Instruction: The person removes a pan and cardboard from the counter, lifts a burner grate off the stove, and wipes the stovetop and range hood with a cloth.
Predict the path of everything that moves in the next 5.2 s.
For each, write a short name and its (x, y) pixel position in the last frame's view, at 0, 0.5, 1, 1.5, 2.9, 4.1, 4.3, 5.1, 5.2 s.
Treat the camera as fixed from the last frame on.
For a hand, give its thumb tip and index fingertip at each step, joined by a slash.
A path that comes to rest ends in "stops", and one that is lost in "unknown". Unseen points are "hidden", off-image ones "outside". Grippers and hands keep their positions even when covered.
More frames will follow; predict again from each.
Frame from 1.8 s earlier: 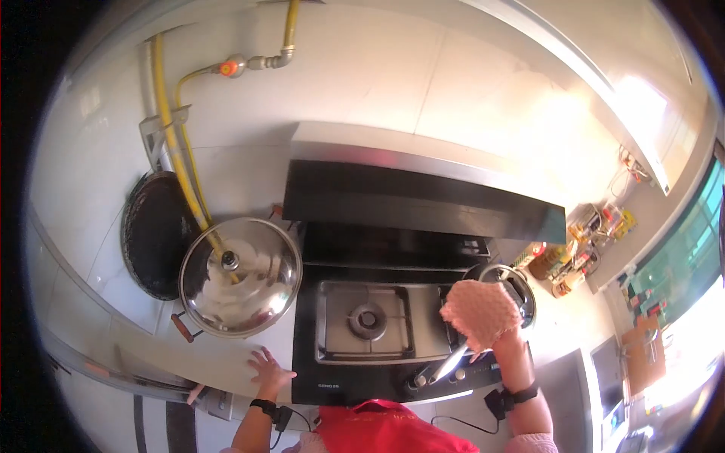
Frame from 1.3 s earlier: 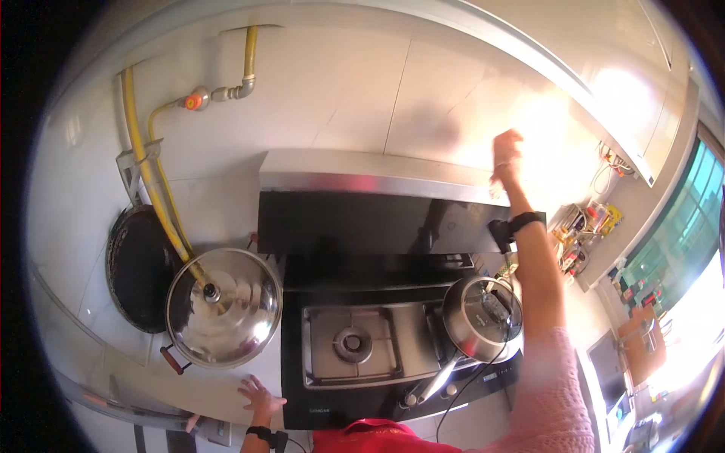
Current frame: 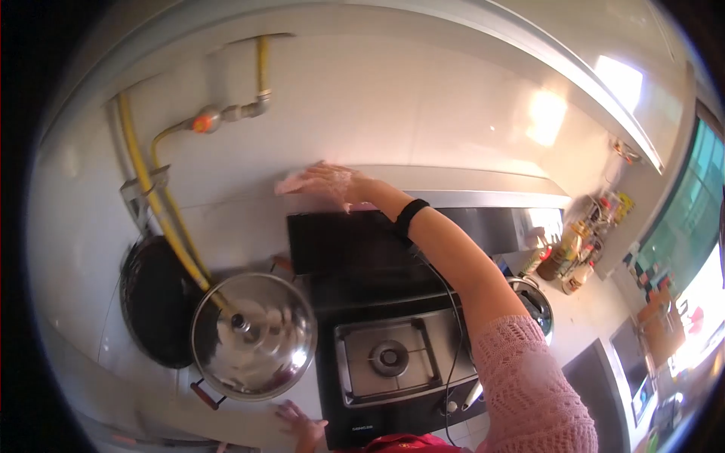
pink cleaning cloth: (317, 187) (480, 182) (545, 185) (555, 191) (302, 215) (491, 245) (449, 248) (417, 207) (459, 205)
left hand: (327, 424)/(284, 402) (330, 425)/(287, 405) (321, 425)/(282, 404) (320, 425)/(281, 404) (324, 419)/(289, 406) (323, 398)/(304, 396) stops
right hand: (314, 198)/(291, 189) (477, 200)/(456, 168) (538, 186)/(528, 173) (552, 188)/(548, 185) (281, 223)/(268, 202) (496, 247)/(482, 242) (454, 251)/(436, 247) (403, 219)/(405, 191) (446, 212)/(456, 186)

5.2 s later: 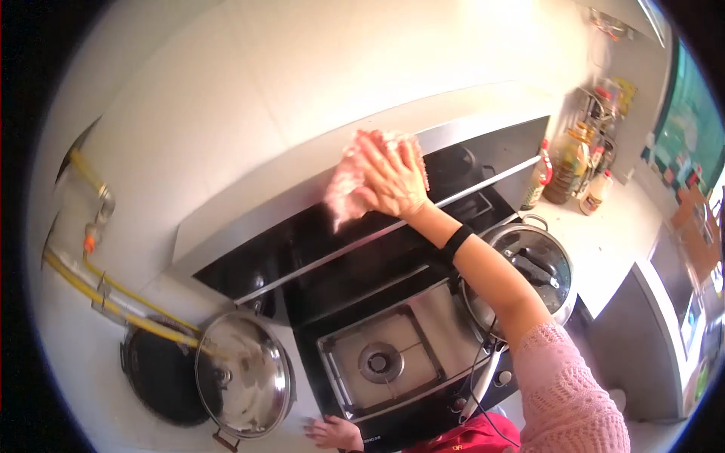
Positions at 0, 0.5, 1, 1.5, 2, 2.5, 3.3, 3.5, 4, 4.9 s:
pink cleaning cloth: (370, 173) (526, 117) (542, 137) (436, 185) (440, 175) (544, 126) (234, 245) (205, 278) (293, 254) (537, 140)
right hand: (356, 191)/(354, 151) (513, 111)/(537, 94) (538, 125)/(544, 131) (422, 178)/(440, 181) (433, 164)/(465, 166) (543, 117)/(545, 114) (243, 260)/(215, 241) (215, 295)/(184, 280) (306, 269)/(262, 260) (528, 151)/(533, 121)

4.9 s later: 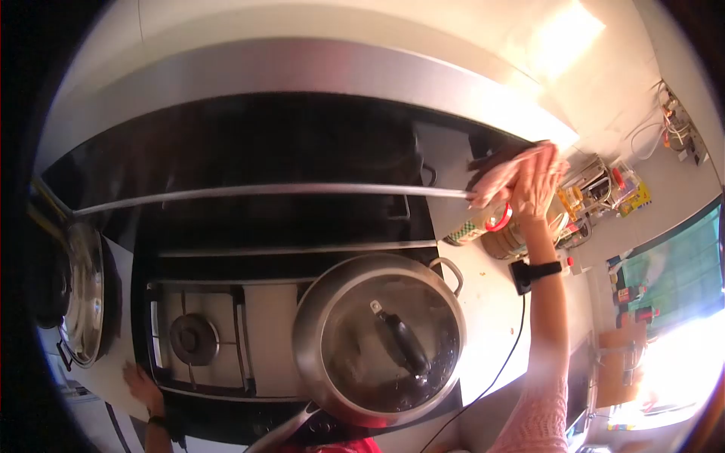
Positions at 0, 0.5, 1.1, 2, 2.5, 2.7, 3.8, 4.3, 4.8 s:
pink cleaning cloth: (518, 176) (288, 94) (56, 177) (509, 186) (305, 162) (193, 173) hidden (327, 193) (65, 264)
right hand: (495, 181)/(530, 148) (268, 133)/(261, 56) unknown

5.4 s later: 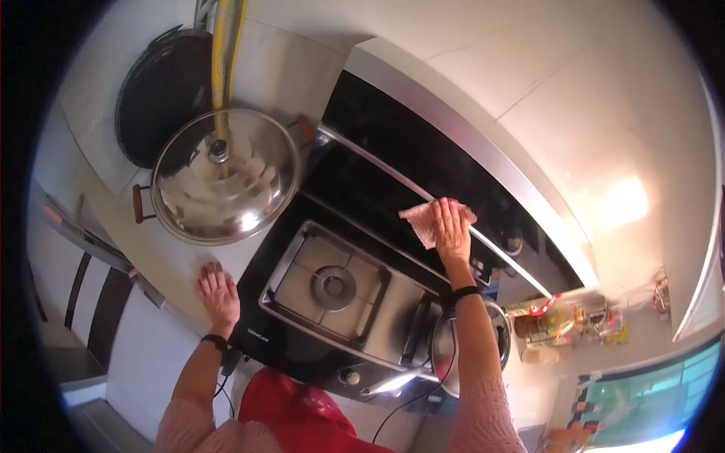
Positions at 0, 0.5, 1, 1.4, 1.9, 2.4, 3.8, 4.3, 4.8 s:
pink cleaning cloth: (436, 221) (343, 154) (375, 180) (488, 257) (535, 294) (521, 284) (316, 176) (319, 191) (351, 223)
left hand: (229, 280)/(216, 263) (229, 279)/(216, 261) (226, 279)/(216, 262) (209, 305)/(199, 294) (243, 413)/(231, 412) (247, 418)/(237, 416) (217, 285)/(206, 268) stops
right hand: (433, 224)/(438, 200) (346, 161)/(329, 133) (382, 183)/(363, 162) (494, 259)/(483, 245) (536, 297)/(534, 287) (521, 286)/(521, 274) (318, 184)/(304, 161) (323, 197)/(308, 181) (351, 209)/(337, 217)

